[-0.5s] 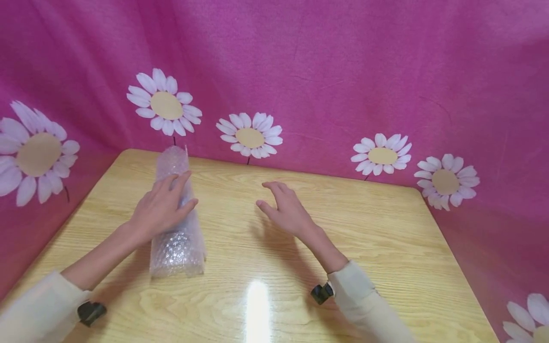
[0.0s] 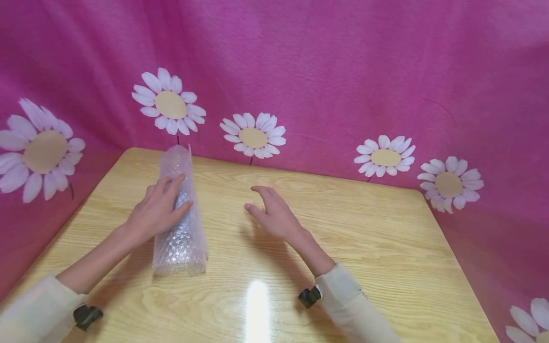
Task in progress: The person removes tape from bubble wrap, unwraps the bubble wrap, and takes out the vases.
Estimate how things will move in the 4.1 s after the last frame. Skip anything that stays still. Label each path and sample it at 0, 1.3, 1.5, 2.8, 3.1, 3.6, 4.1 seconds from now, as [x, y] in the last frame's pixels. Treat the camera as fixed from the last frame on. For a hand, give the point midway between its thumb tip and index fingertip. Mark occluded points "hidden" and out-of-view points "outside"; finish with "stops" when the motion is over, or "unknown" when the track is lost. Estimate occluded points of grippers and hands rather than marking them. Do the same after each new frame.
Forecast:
bubble-wrapped blue vase: [179, 212] [179, 212] [179, 212] [180, 210] [180, 211] [188, 211] [199, 210]
left hand: [194, 188] [181, 189] [181, 191] [185, 195] [184, 196] [192, 197] [202, 197]
right hand: [253, 195] [213, 203] [203, 204] [197, 205] [196, 206] [205, 206] [215, 206]

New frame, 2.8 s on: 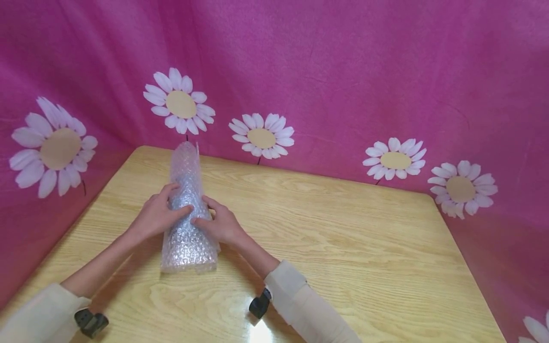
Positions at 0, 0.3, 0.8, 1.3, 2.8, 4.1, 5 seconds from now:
bubble-wrapped blue vase: [188, 209] [189, 209] [196, 210] [207, 210] [245, 217] [276, 224] [296, 226]
left hand: [193, 194] [193, 195] [201, 196] [211, 196] [247, 203] [278, 210] [298, 213]
right hand: [205, 204] [204, 205] [213, 206] [223, 206] [258, 215] [287, 222] [307, 225]

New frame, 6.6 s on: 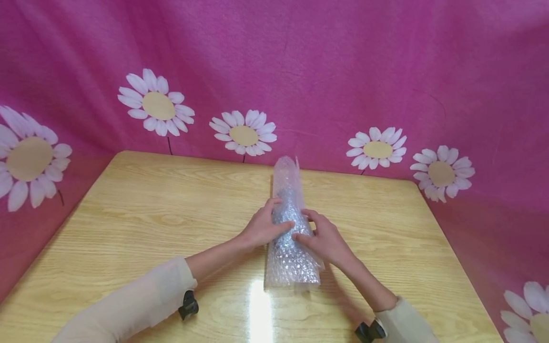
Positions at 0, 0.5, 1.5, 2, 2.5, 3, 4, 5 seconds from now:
left hand: [290, 209] [284, 208] [280, 209] [279, 208] [277, 209] [276, 211] [277, 214] [289, 218]
right hand: [299, 220] [295, 219] [294, 215] [297, 216] [300, 216] [303, 217] [299, 208] [295, 207]

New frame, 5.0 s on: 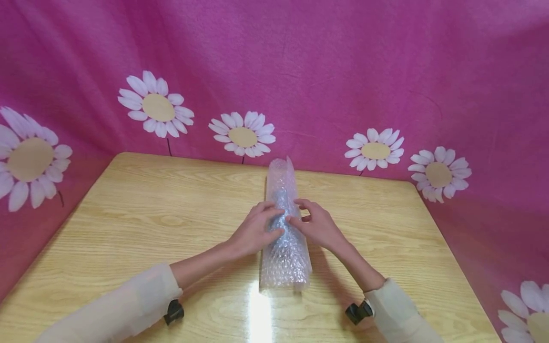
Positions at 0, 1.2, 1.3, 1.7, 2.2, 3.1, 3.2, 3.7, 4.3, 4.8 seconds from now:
right hand: [294, 208] [291, 226] [292, 226] [295, 228] stops

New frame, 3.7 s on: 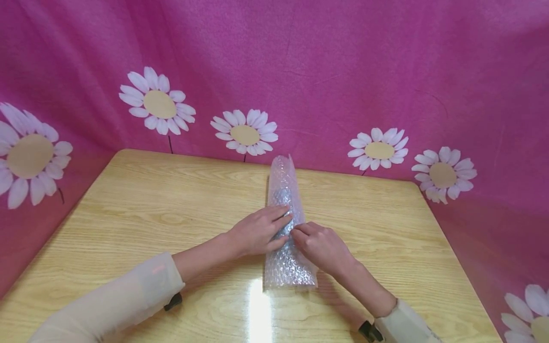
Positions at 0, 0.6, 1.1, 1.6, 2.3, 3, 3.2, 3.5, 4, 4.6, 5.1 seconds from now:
right hand: [297, 233] [295, 231] [297, 231] [295, 232] [297, 230] [308, 227] [311, 227] [309, 225] [303, 215] [298, 205] [298, 198]

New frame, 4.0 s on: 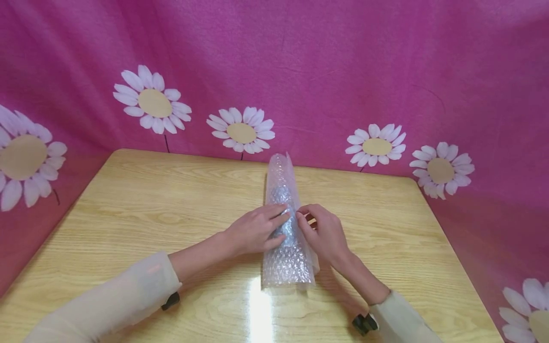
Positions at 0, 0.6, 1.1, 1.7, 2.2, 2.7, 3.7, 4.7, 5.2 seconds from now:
right hand: [300, 213] [296, 203] [295, 196] [296, 186] [295, 180] [292, 178] [289, 178] [294, 180] [298, 179]

